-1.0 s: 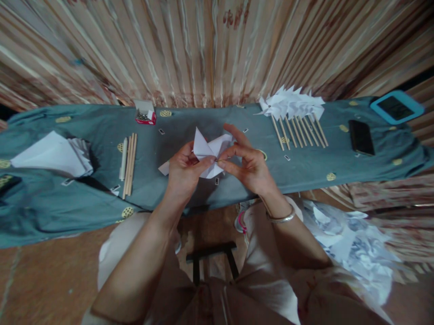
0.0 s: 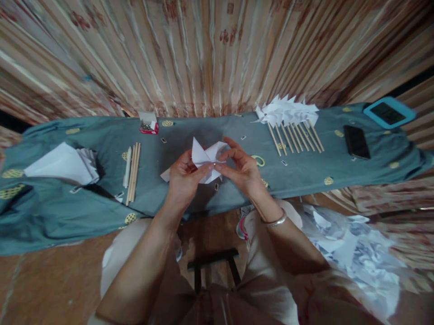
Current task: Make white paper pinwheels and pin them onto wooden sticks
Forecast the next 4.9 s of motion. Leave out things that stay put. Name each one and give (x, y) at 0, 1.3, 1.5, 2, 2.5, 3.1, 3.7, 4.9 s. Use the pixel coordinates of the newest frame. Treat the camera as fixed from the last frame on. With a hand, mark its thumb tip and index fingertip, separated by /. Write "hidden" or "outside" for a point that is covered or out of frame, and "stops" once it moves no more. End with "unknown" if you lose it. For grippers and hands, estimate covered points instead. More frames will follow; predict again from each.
white paper pinwheel: (210, 160) (212, 162) (213, 162) (213, 164) (213, 164) (211, 162) (206, 161) (227, 152)
left hand: (217, 165)/(205, 152) (217, 164)/(210, 161) (217, 164)/(210, 161) (217, 164)/(210, 163) (214, 164)/(209, 165) (215, 165)/(208, 161) (213, 165)/(207, 161) (142, 171)/(143, 162)
right hand: (213, 167)/(219, 161) (213, 165)/(215, 161) (214, 165)/(215, 162) (213, 165)/(214, 163) (214, 166)/(216, 163) (212, 166)/(215, 165) (208, 166)/(209, 164) (230, 156)/(228, 152)

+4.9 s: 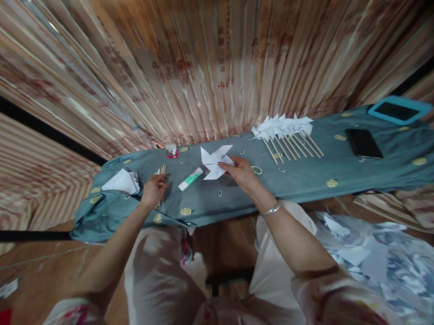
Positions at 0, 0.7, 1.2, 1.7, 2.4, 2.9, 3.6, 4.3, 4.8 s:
white paper pinwheel: (216, 162) (214, 159) (211, 188) (203, 197) (201, 200) (204, 198) stops
wooden stick: (161, 186) (166, 183) (208, 208) (200, 201) (200, 198) (203, 203) (204, 206) (202, 200) (204, 206)
left hand: (167, 183)/(168, 177) (168, 177)/(169, 175) (212, 202)/(214, 201) (207, 199)/(207, 208) (207, 194)/(209, 202) (207, 201)/(207, 207) (207, 203)/(209, 210) (208, 197)/(208, 205) (209, 203)/(203, 213)
right hand: (216, 164)/(219, 163) (216, 160)/(217, 160) (213, 187)/(218, 188) (209, 199)/(205, 196) (210, 200)/(205, 197) (213, 199)/(207, 195) (214, 198)/(208, 194) (212, 200)/(208, 199) (213, 196)/(208, 195)

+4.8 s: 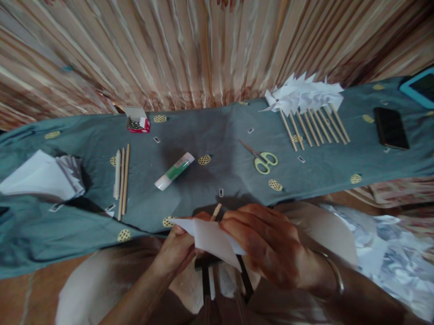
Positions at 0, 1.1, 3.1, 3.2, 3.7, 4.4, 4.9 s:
white paper pinwheel: (212, 238) (210, 232) (215, 245) (216, 243) (219, 202) (208, 193) (201, 204)
wooden stick: (205, 235) (205, 239) (200, 246) (200, 246) (204, 235) (201, 245) (204, 252)
left hand: (214, 228)/(201, 238) (213, 232)/(209, 236) (216, 233)/(211, 236) (217, 236)/(214, 238) (216, 218)/(214, 233) (213, 218)/(210, 215) (210, 224)/(207, 227)
right hand: (236, 244)/(220, 233) (235, 237)/(224, 228) (240, 247)/(225, 235) (242, 243)/(226, 235) (221, 203)/(222, 205) (206, 198)/(209, 191) (204, 209)/(205, 203)

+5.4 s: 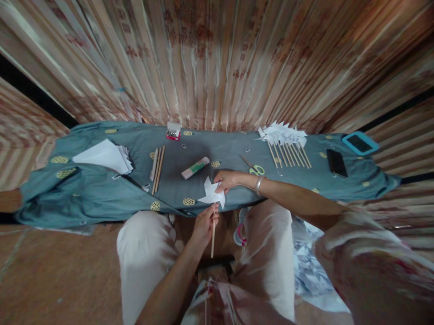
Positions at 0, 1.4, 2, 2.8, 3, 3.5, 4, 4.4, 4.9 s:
white paper pinwheel: (214, 193) (214, 194) (213, 188) (225, 158) (221, 155) (219, 149) stops
wooden stick: (214, 223) (217, 223) (215, 219) (219, 181) (218, 178) (214, 173) stops
left hand: (222, 203)/(218, 207) (221, 207)/(219, 208) (220, 211)/(216, 209) (227, 177)/(221, 175) (224, 173)/(219, 172) (219, 167)/(215, 167) stops
right hand: (215, 197)/(218, 192) (216, 196)/(218, 191) (215, 189)/(217, 187) (226, 160)/(225, 157) (222, 156)/(221, 154) (228, 151)/(227, 154) (223, 156)/(223, 160) stops

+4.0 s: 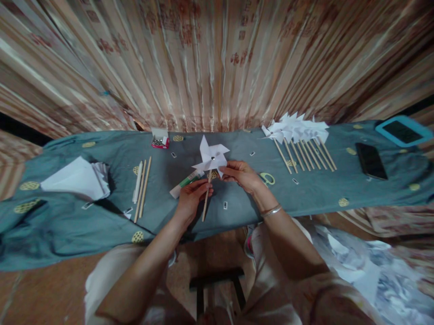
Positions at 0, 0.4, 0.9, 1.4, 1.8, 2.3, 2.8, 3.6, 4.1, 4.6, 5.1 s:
white paper pinwheel: (212, 158) (212, 158) (211, 158) (211, 157) (212, 158) (211, 157) (216, 160) (214, 164) (219, 167) (229, 172) (231, 172)
wooden stick: (207, 190) (207, 190) (207, 189) (208, 188) (207, 189) (207, 189) (209, 191) (208, 191) (210, 193) (208, 186) (201, 182)
left hand: (213, 184)/(208, 181) (213, 183)/(209, 181) (213, 183)/(208, 181) (214, 183)/(210, 180) (214, 183)/(209, 180) (212, 183)/(209, 181) (215, 185)/(211, 182) (213, 185)/(210, 181) (218, 187)/(213, 182) (213, 183)/(210, 180) (202, 178)/(203, 176)
right hand: (217, 170)/(220, 172) (217, 169)/(219, 172) (217, 171)/(218, 175) (213, 174)/(212, 178) (213, 173)/(214, 177) (221, 168)/(223, 179) (228, 158)/(227, 158) (227, 162)/(225, 162) (218, 170)/(217, 165) (229, 173)/(229, 166) (230, 174)/(229, 167)

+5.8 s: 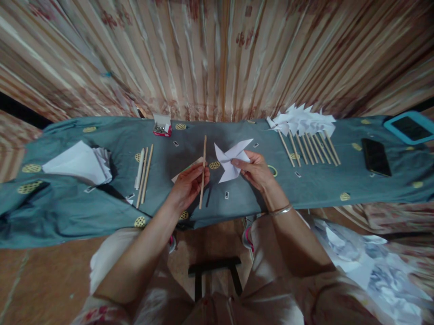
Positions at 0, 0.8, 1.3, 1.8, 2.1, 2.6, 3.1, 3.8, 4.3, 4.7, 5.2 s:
white paper pinwheel: (232, 160) (222, 216) (223, 232) (219, 224) (217, 223) (217, 221) (218, 219) stops
wooden stick: (203, 172) (207, 199) (214, 224) (214, 228) (214, 227) (214, 225) (215, 225) (215, 225) stops
left hand: (207, 168)/(205, 164) (211, 197)/(211, 196) (217, 229)/(216, 224) (216, 228)/(214, 240) (215, 225)/(215, 233) (216, 226)/(213, 237) (217, 226)/(214, 233) (217, 224)/(217, 233) (218, 224)/(219, 234) (216, 226)/(219, 238) (215, 227)/(218, 241)
right hand: (231, 163)/(231, 157) (229, 214)/(225, 214) (230, 228)/(225, 231) (226, 222)/(222, 223) (226, 223)/(221, 222) (227, 217)/(221, 219) (226, 216)/(221, 216) (228, 216)/(220, 214) (226, 213)/(221, 212) stops

